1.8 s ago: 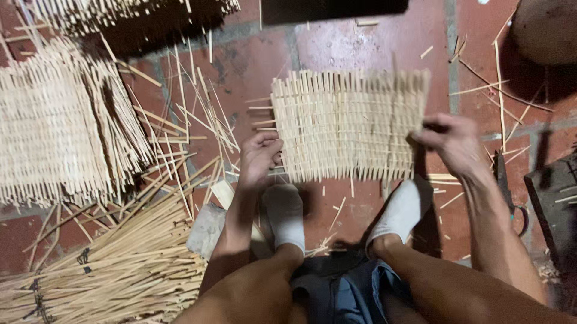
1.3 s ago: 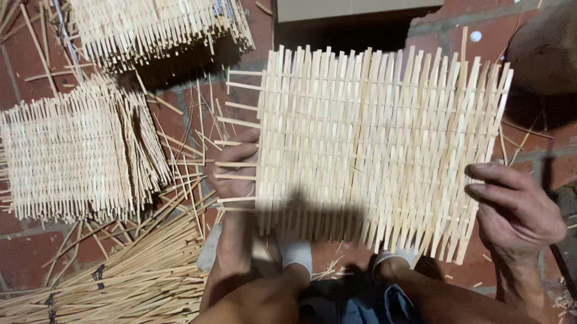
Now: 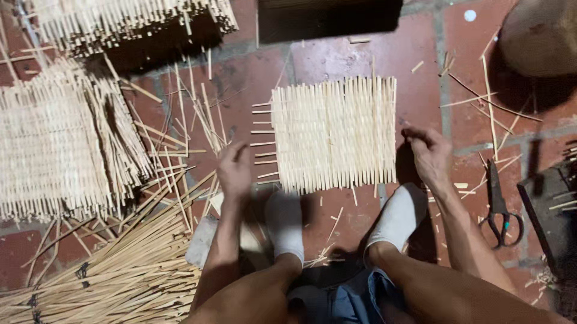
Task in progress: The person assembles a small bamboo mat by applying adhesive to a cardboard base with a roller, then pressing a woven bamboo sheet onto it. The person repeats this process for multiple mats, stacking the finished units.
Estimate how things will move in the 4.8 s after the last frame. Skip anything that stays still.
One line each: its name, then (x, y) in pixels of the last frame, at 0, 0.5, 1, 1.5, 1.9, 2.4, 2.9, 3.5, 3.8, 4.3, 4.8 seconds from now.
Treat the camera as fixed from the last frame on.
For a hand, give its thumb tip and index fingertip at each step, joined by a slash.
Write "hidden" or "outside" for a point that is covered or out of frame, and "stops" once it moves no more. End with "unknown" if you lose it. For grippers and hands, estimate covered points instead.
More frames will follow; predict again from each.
short flat bamboo stick: (460, 185) (460, 185) (460, 185) (445, 166) (434, 153) (422, 138) (343, 73) (345, 77) (323, 83) (431, 144) (432, 141)
left hand: (242, 151)/(244, 142) (285, 153)/(279, 139) (284, 152)/(279, 138) (308, 150)/(296, 123) (313, 155)/(305, 134) (355, 165)/(349, 131) (363, 172)/(355, 130) (366, 168)/(360, 129) (366, 166)/(359, 126) (354, 164)/(356, 134) (346, 160)/(349, 132)
right hand: (416, 139)/(408, 129) (410, 130)/(412, 109) (411, 127)/(417, 111) (426, 146)/(426, 136) (433, 199)/(441, 196) (457, 120)/(457, 127) (365, 49)/(363, 48) (367, 50)/(361, 50) (343, 55)/(338, 58) (441, 118)/(439, 113) (403, 116)/(393, 101)

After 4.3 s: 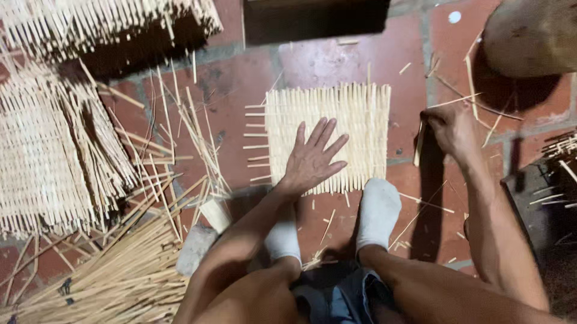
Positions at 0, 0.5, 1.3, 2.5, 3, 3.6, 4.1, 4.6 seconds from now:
short flat bamboo stick: (419, 144) (419, 140) (419, 135) (403, 110) (409, 136) stops
left hand: (345, 164)/(345, 134) (336, 160)/(338, 132) (341, 152)/(336, 123) (356, 149)/(360, 123) (328, 140)/(321, 113) (319, 136)/(312, 110) stops
right hand: (428, 117)/(425, 112) (390, 115)/(380, 100) (407, 143)/(419, 141) (399, 109)/(399, 107) outside outside outside outside

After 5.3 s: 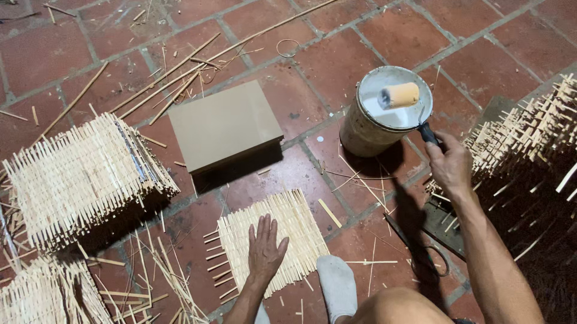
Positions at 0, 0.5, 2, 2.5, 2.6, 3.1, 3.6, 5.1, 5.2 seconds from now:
glue roller with black handle: (417, 110) (422, 104) (281, 101) (280, 85) (281, 83) (228, 91) (273, 85) (313, 114) (304, 117)
left hand: (286, 240)/(273, 220) (292, 240)/(278, 221) (312, 247)/(297, 228) (313, 250)/(298, 231) (313, 249)/(298, 229) (311, 251)/(295, 233) (304, 248)/(289, 230) (311, 243)/(296, 224) (311, 243)/(296, 224)
right hand: (429, 145)/(433, 136) (440, 143)/(443, 128) (307, 94)/(303, 83) (303, 75)/(300, 63) (303, 76)/(301, 64) (249, 80)/(244, 69) (302, 95)/(304, 89) (344, 119)/(336, 107) (333, 122)/(326, 110)

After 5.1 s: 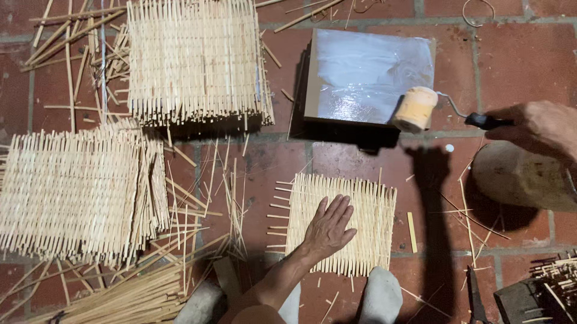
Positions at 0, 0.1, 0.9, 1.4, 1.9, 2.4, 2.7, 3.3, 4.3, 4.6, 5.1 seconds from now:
glue roller with black handle: (444, 108) (432, 106) (343, 99) (381, 98) (462, 66) (440, 143) (468, 119) (322, 90) (350, 57) (371, 49) (460, 44)
right hand: (480, 135)/(478, 115) (465, 133)/(463, 113) (342, 139)/(351, 137) (421, 112)/(419, 91) (484, 104)/(485, 101) (449, 191)/(456, 183) (516, 159)/(520, 146) (362, 100)/(362, 85) (379, 64)/(389, 43) (397, 49)/(411, 37) (471, 50)/(497, 39)

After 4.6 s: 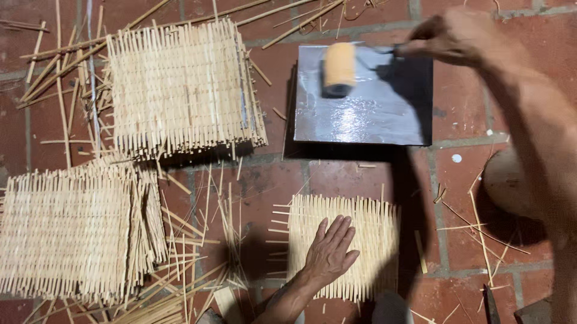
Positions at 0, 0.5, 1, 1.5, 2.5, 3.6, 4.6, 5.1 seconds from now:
glue roller with black handle: (364, 59) (461, 45) (331, 35) (500, 55) (445, 116) (475, 91) hidden hidden
left hand: (357, 254)/(351, 228) (356, 255)/(350, 230) (356, 255)/(350, 231) (353, 251)/(347, 227) (355, 247)/(349, 223) (355, 238)/(352, 216) (266, 239)/(262, 225) (281, 212)/(281, 196)
right hand: (392, 57)/(406, 42) (473, 52)/(502, 36) (349, 31)/(360, 18) (505, 78)/(527, 66) (487, 127)/(501, 115) (520, 126)/(520, 129) (500, 257)/(501, 246) (399, 232)/(401, 219)

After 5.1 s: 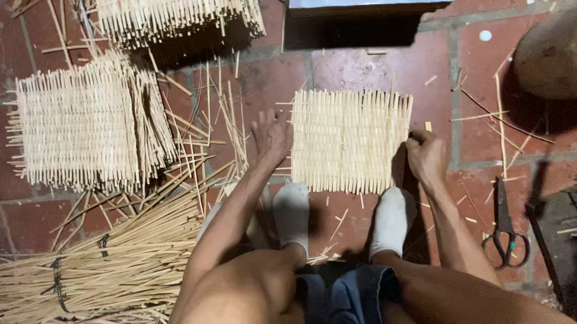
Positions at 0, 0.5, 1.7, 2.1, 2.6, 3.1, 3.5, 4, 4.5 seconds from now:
short flat bamboo stick: (428, 131) (428, 131) (345, 80) (344, 76) (471, 109) (480, 115) stops
rectangular cardboard base: (365, 3) (365, 3) (365, 3) (365, 3) (365, 3) (365, 3) (365, 3) outside outside
left hand: (288, 125)/(288, 109) (295, 130)/(291, 112) (365, 166)/(368, 138) (363, 162)/(366, 135) (295, 110)/(297, 101) (293, 109)/(291, 105) (256, 23)/(257, 23) outside outside
right hand: (411, 141)/(415, 129) (473, 148)/(480, 141) (358, 80)/(359, 75) (352, 77)/(355, 73) (490, 105)/(497, 104) (421, 131)/(422, 125) (493, 16)/(484, 12) outside outside

